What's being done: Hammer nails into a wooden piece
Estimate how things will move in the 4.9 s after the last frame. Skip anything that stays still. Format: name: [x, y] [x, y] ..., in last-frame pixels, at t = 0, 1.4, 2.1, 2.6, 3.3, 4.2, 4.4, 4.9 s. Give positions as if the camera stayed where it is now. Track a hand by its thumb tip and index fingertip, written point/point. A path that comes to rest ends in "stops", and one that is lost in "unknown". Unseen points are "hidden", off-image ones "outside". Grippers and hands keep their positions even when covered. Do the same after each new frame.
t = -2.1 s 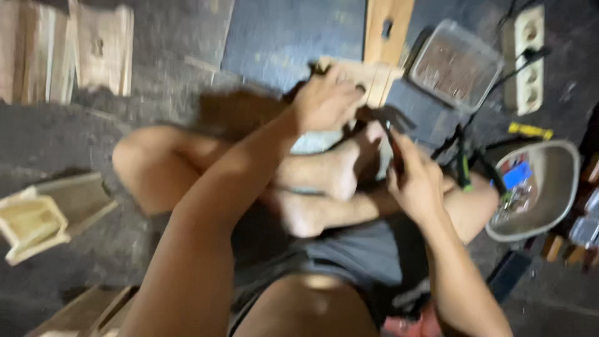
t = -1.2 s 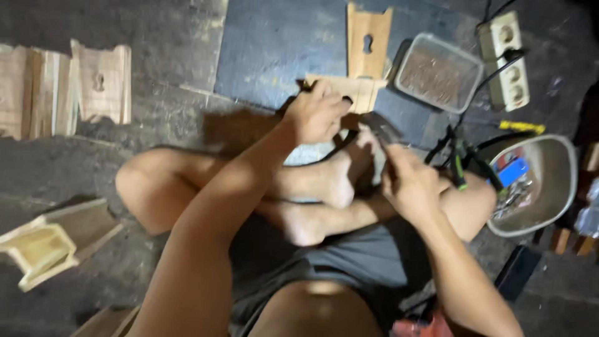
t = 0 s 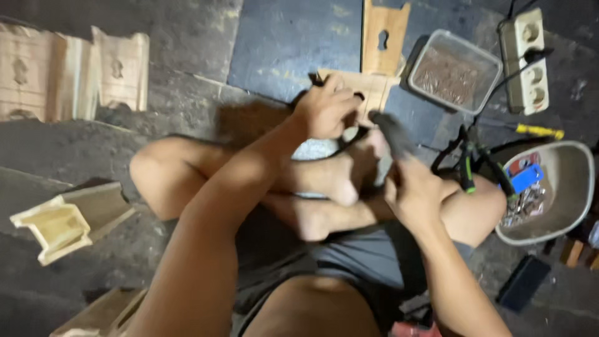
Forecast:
claw hammer with red and black handle: [397, 145] [428, 156] [428, 161] stops
three-sided wooden box assembly: [357, 96] [356, 124] [326, 91] [346, 103] [354, 103] [352, 96] stops
left hand: [345, 117]/[355, 109] [330, 133]/[335, 134] [323, 121]/[327, 104] [337, 127]/[352, 107] [327, 119]/[316, 111] stops
right hand: [389, 178]/[390, 157] [419, 157]/[429, 145] [433, 83]/[431, 75] [448, 81]/[452, 76] [465, 74]/[469, 71] [340, 117]/[338, 99] [341, 117]/[341, 100] [330, 113]/[336, 115]

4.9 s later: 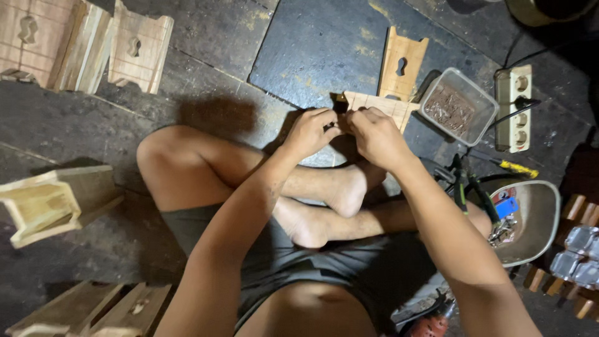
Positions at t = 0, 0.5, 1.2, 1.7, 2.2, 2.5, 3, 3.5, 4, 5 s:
claw hammer with red and black handle: [429, 184] [429, 184] [435, 160] [387, 146] [391, 149] [401, 150] [385, 145] [375, 147] [378, 145] [388, 147]
left hand: [341, 131]/[337, 123] [345, 134]/[346, 114] [354, 126]/[352, 122] [354, 128]/[351, 124] [347, 125]/[348, 122] [350, 130]/[342, 122] [343, 127]/[337, 123] [340, 124]/[338, 124] [344, 122]/[335, 123] [347, 109]/[347, 101]
right hand: [351, 125]/[356, 128] [363, 139]/[384, 120] [415, 180]/[441, 152] [374, 168]/[388, 134] [378, 170]/[393, 140] [390, 171]/[407, 139] [378, 166]/[388, 138] [371, 170]/[376, 140] [374, 167]/[380, 142] [382, 170]/[390, 142]

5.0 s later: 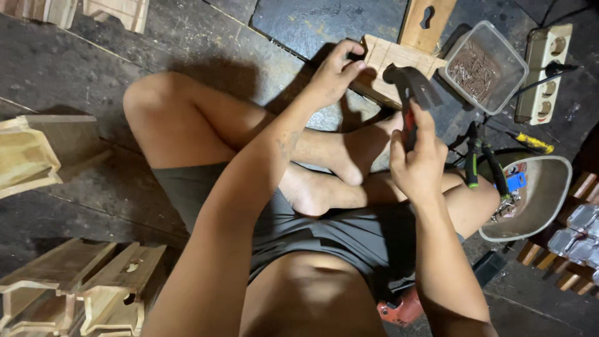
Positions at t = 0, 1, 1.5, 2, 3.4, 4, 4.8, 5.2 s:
claw hammer with red and black handle: [411, 108] [393, 110] [395, 113] [439, 149] [428, 156] stops
left hand: [364, 64]/[364, 55] [366, 62]/[362, 53] [366, 69]/[358, 55] [380, 69]/[369, 72] [380, 80]/[380, 68] [381, 77]/[381, 63] [379, 80]/[379, 64] [378, 77]/[376, 63]
right hand: [399, 135]/[413, 103] [386, 134]/[394, 99] [386, 135]/[392, 108] [428, 169]/[448, 136] [486, 65]/[488, 70] [431, 87]/[438, 86] [456, 68]/[458, 67] [479, 77]/[486, 66]

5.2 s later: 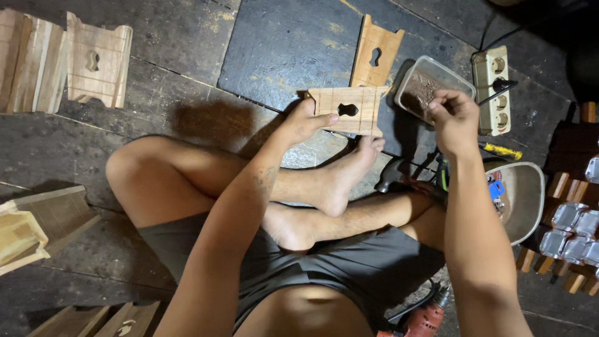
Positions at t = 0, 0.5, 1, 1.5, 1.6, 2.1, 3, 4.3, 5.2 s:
claw hammer with red and black handle: [410, 181] [410, 181] [410, 181] [410, 181] [410, 181] [410, 181] [415, 151] [378, 158] [366, 147]
right hand: [430, 104]/[435, 94] [416, 129]/[429, 109] [382, 132]/[377, 127] [355, 131]/[361, 111] [353, 129]/[358, 110] [345, 126]/[344, 125] [417, 167]/[427, 136] [370, 173]/[385, 147] [361, 170]/[370, 137]

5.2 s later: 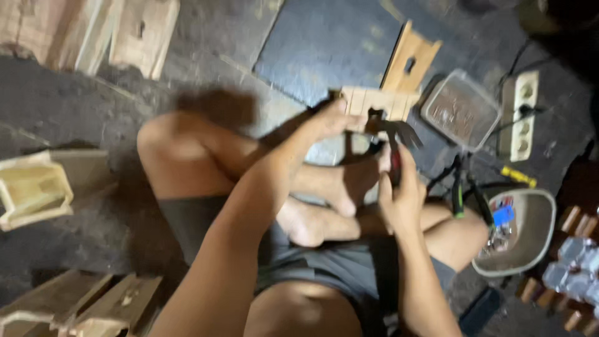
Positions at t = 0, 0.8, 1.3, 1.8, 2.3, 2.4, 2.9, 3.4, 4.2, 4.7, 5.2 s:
claw hammer with red and black handle: [395, 150] [411, 159] [403, 168] [430, 181] [443, 187] [447, 189] [473, 202] stops
three-sided wooden box assembly: [374, 112] [374, 114] [369, 110] [379, 109] [404, 162] [392, 163] [369, 126] [376, 138] [363, 137] [362, 132] [352, 113]
left hand: [366, 121]/[367, 114] [362, 124]/[366, 111] [363, 120]/[357, 113] [367, 138]/[391, 78] [389, 209]/[406, 119] [386, 137]/[392, 110] [346, 160]/[349, 72] [365, 137]/[366, 71] [338, 115]/[361, 87] [343, 113]/[362, 88] [346, 146]/[366, 86]
right hand: [385, 172]/[400, 141] [391, 180]/[409, 157] [390, 186]/[408, 159] [423, 193]/[423, 185] [387, 186]/[429, 121] [381, 184]/[415, 131] [370, 163]/[403, 104] [372, 176]/[406, 115] [373, 174]/[399, 109] [371, 169]/[395, 107] [347, 140]/[367, 95]

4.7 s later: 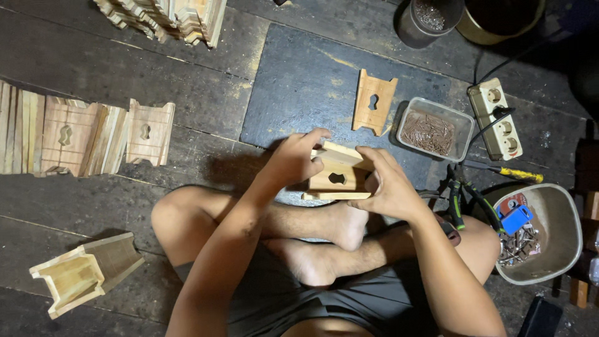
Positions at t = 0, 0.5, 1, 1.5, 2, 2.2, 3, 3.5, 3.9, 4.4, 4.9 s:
three-sided wooden box assembly: [337, 174] [329, 158] [335, 157] [336, 154] [335, 162] [333, 162] [338, 157] [343, 158] stops
orange-brown wooden panel with keyhole cutout: [373, 102] [373, 102] [373, 103] [365, 99] [340, 152] [340, 153] [343, 147] [348, 149] stops
left hand: [318, 161]/[329, 137] [328, 189]/[333, 134] [329, 183]/[335, 128] [323, 179]/[325, 121] [323, 182]/[326, 109] [327, 178]/[348, 126] [340, 174]/[351, 128] [343, 172]/[354, 131] [343, 172]/[354, 132] [348, 171]/[356, 131] [357, 173]/[359, 133]
right hand: [353, 205]/[357, 147] [332, 182]/[338, 140] [356, 119]/[374, 105] [364, 128]/[381, 105] [360, 178]/[349, 145] [358, 179]/[348, 144] [421, 150]/[434, 131] [418, 145]/[417, 141] [430, 138]/[436, 139] [437, 141]/[440, 136] [435, 140]/[440, 140]

